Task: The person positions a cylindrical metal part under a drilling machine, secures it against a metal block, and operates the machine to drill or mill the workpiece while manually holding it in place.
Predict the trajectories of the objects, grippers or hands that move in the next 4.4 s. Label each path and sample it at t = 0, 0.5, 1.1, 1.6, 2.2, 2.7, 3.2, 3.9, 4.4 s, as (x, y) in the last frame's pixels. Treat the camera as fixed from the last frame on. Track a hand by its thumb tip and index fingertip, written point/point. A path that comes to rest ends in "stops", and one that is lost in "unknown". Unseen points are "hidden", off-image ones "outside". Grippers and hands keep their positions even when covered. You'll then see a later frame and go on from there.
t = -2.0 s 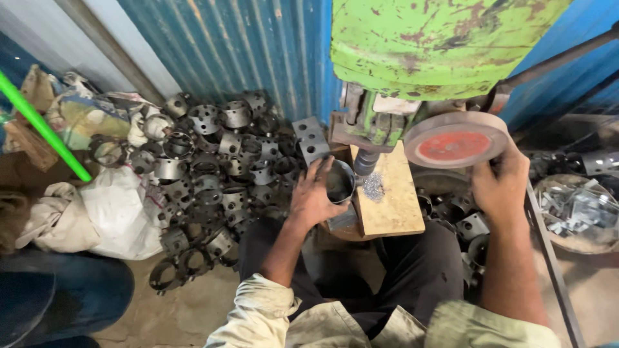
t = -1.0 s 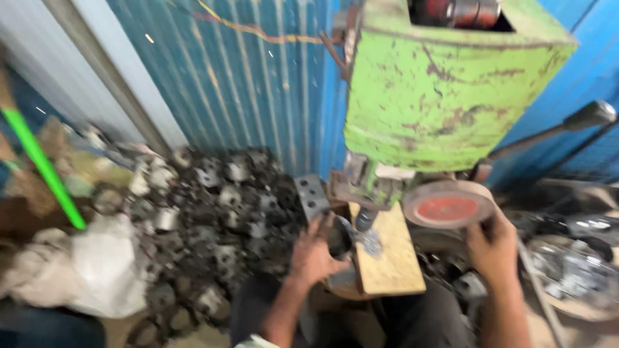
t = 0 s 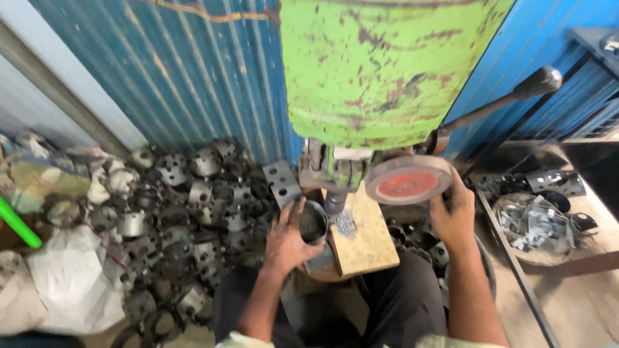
drill press feed lever with black knobs: (443, 133) (441, 135) (441, 133) (439, 127) (443, 144) stops
left hand: (321, 243)/(300, 196) (317, 241)/(302, 193) (316, 238)/(303, 189) (317, 240)/(299, 192) (319, 230)/(282, 193) (323, 229)/(297, 192) stops
right hand: (434, 189)/(437, 164) (447, 185)/(438, 163) (442, 183)/(428, 165) (427, 174)/(420, 177) (452, 167)/(439, 169) (438, 170)/(435, 176) (438, 172)/(427, 172) (439, 173)/(428, 174) (444, 180)/(432, 170)

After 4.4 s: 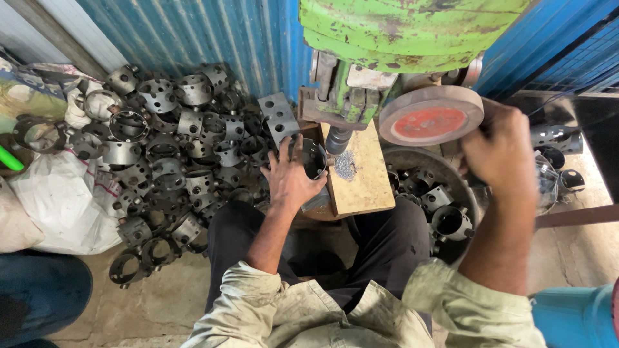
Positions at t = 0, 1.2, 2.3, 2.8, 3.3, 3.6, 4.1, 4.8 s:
drill press feed lever with black knobs: (474, 81) (482, 66) (484, 60) (477, 72) stops
right hand: (470, 125)/(456, 114) (456, 127)/(449, 120) (452, 124)/(453, 119) (450, 129)/(448, 123) (453, 127)/(445, 125) stops

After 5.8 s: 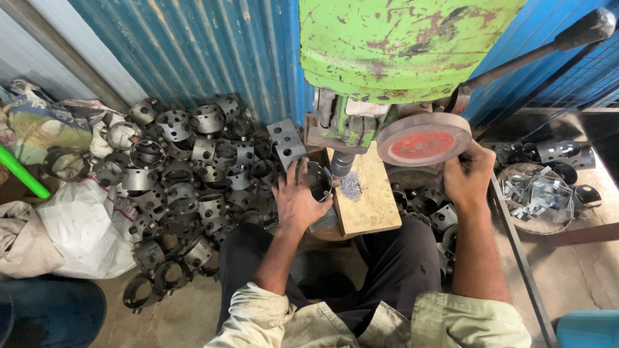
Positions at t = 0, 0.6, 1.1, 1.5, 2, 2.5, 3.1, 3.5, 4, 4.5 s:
drill press feed lever with black knobs: (464, 92) (467, 99) (471, 106) (469, 100) (463, 89) (456, 89) (480, 88) (469, 86) (430, 73) (443, 84)
left hand: (329, 199)/(301, 159) (327, 202)/(298, 160) (219, 129)/(151, 83) (444, 259)/(422, 202) (461, 171)/(474, 151) (459, 176)/(470, 159) (481, 175)/(489, 156) (468, 176)/(475, 153) (447, 194)/(420, 133) (471, 222)/(469, 175)
right hand: (447, 146)/(439, 151) (471, 130)/(460, 137) (477, 139)/(466, 143) (474, 149)/(459, 134) (467, 190)/(466, 177) (392, 211)/(393, 203) (366, 206)/(365, 199) (444, 176)/(440, 169) (456, 202)/(454, 207) (449, 237)/(453, 232)

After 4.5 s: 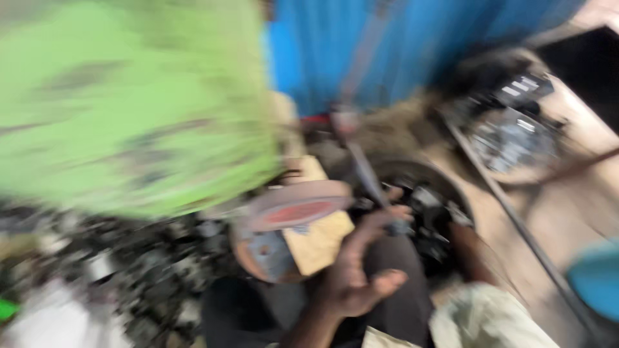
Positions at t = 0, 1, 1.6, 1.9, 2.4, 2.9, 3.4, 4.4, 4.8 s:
perforated cylindrical metal ring: hidden (323, 231) (323, 231) (323, 231) (289, 277) (273, 233) (286, 221) stops
drill press feed lever with black knobs: (345, 120) (382, 118) (376, 107) (388, 95) (426, 100) (424, 102) (419, 102) (419, 99) (414, 98)
left hand: (399, 278)/(400, 212) (411, 248)/(428, 201) (407, 245)/(416, 203) (393, 293)/(378, 233) (255, 268)/(260, 268) (263, 234)/(236, 216) (297, 242)/(270, 201) (294, 247)/(268, 199) (294, 247)/(269, 199)
right hand: (446, 239)/(450, 231) outside (536, 95)/(527, 75) (400, 8)/outside (402, 25)/(395, 13) (405, 15)/(405, 15) (403, 16)/(407, 10) (428, 10)/outside (445, 9)/outside

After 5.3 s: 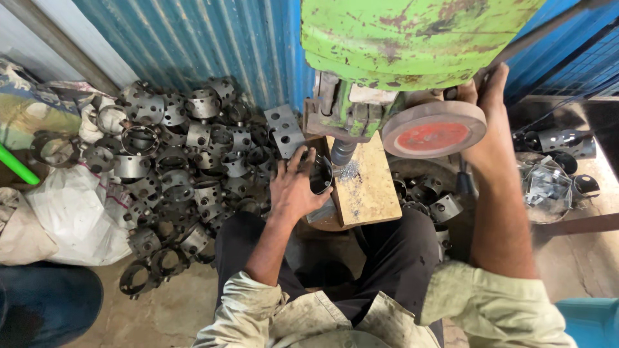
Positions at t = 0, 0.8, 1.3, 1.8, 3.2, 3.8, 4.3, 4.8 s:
drill press feed lever with black knobs: (479, 77) (476, 86) (470, 86) (471, 86) (474, 85) (482, 80) (477, 75) (477, 76)
right hand: (470, 79)/(479, 64) (462, 78)/(471, 41) (463, 73)/(479, 46) (463, 78)/(480, 62) (464, 81)/(483, 62) (463, 80)/(481, 74) (458, 94)/(478, 72) (440, 104)/(480, 60)

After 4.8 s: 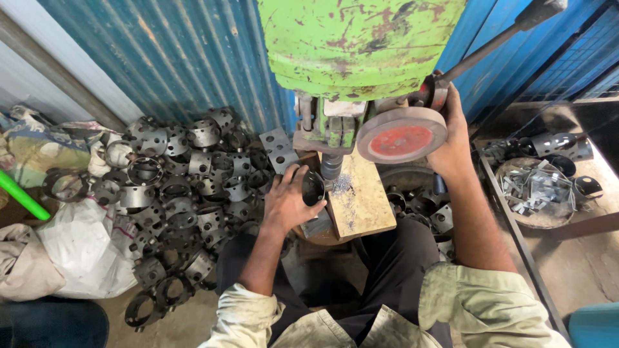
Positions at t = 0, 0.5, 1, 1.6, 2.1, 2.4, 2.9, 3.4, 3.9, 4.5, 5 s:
right hand: (410, 114)/(442, 73) (411, 124)/(423, 94) (417, 125)/(430, 96) (409, 125)/(416, 107) (412, 120)/(422, 101) (413, 118)/(422, 104) (410, 118)/(423, 109) (408, 117)/(426, 110) (408, 119)/(423, 109) (415, 126)/(427, 91) (408, 122)/(417, 99)

